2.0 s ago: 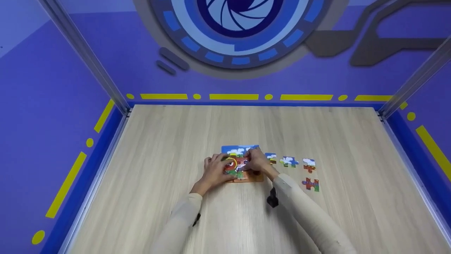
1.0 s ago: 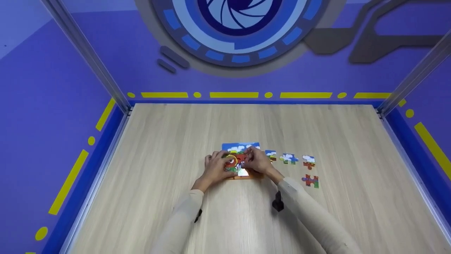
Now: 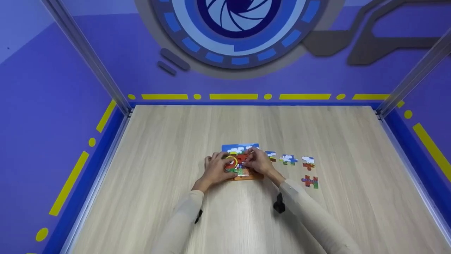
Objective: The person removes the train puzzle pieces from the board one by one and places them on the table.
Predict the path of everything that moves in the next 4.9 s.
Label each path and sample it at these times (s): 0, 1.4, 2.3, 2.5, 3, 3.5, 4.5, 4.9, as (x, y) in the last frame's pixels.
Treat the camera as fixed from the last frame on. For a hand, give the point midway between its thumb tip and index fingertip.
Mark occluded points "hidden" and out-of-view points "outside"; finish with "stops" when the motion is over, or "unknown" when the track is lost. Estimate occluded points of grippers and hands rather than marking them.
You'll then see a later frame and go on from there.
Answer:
red train body puzzle piece: (242, 160) (243, 158) (261, 159) (267, 160) (278, 164) (289, 170) (289, 174) (289, 174)
right hand: (247, 161) (248, 160) (267, 161) (273, 163) (285, 167) (294, 173) stops

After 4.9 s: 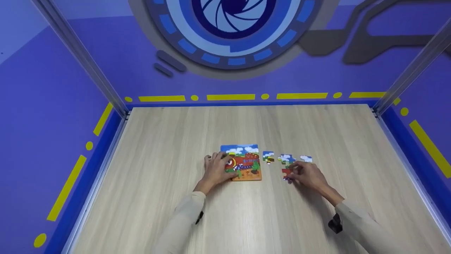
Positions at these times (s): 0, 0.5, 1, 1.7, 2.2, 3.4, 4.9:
train face puzzle piece: (229, 163) (229, 163) (229, 163) (228, 163) (229, 162) (229, 162) (265, 168)
left hand: (238, 168) (230, 165) (229, 166) (229, 166) (230, 166) (230, 167) (226, 167)
right hand: (291, 175) (273, 168) (240, 162) (235, 164) (236, 163) (238, 162) (272, 170)

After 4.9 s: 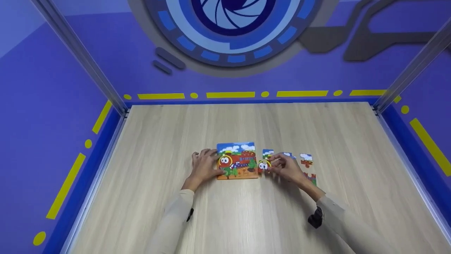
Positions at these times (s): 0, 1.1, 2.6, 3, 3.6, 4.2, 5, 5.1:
cactus and rock corner puzzle piece: (252, 171) (252, 171) (252, 171) (252, 171) (250, 170) (249, 167) (255, 165) (258, 165)
left hand: (226, 165) (226, 165) (236, 166) stops
right hand: (272, 168) (276, 170) (251, 168) (251, 168) (252, 168) (252, 167) (254, 166) (255, 166)

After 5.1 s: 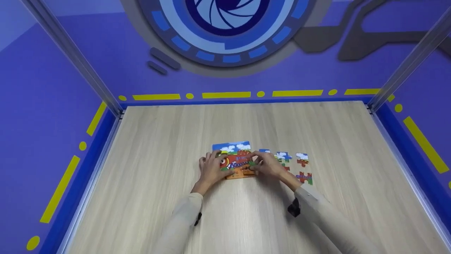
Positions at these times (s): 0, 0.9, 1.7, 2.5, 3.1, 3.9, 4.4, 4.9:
cactus and rock corner puzzle piece: (254, 164) (300, 171) (309, 193) stops
right hand: (252, 166) (300, 168) (309, 191) (310, 190) (301, 184) (246, 172) (240, 170) (241, 171)

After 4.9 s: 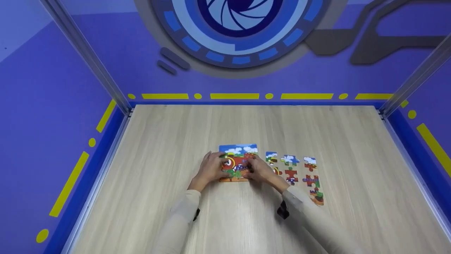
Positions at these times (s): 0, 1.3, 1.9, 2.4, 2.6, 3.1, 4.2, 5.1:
orange and green edge puzzle piece: (240, 175) (244, 182) (266, 183) (284, 187) (287, 189) (295, 194) (293, 193) (297, 192)
right hand: (247, 173) (250, 180) (272, 183) (291, 186) (295, 189) (301, 193) (289, 187) (240, 172)

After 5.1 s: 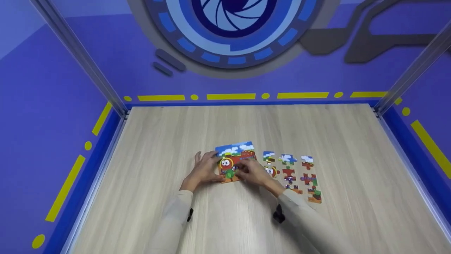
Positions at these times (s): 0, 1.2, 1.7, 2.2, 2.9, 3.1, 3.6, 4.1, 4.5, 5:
green cactus corner puzzle piece: (228, 176) (229, 172) (230, 171) (233, 171) (242, 175) (246, 180) (263, 192) (271, 193) stops
right hand: (238, 172) (232, 172) (233, 170) (238, 168) (247, 172) (250, 177) (266, 190) (274, 192) stops

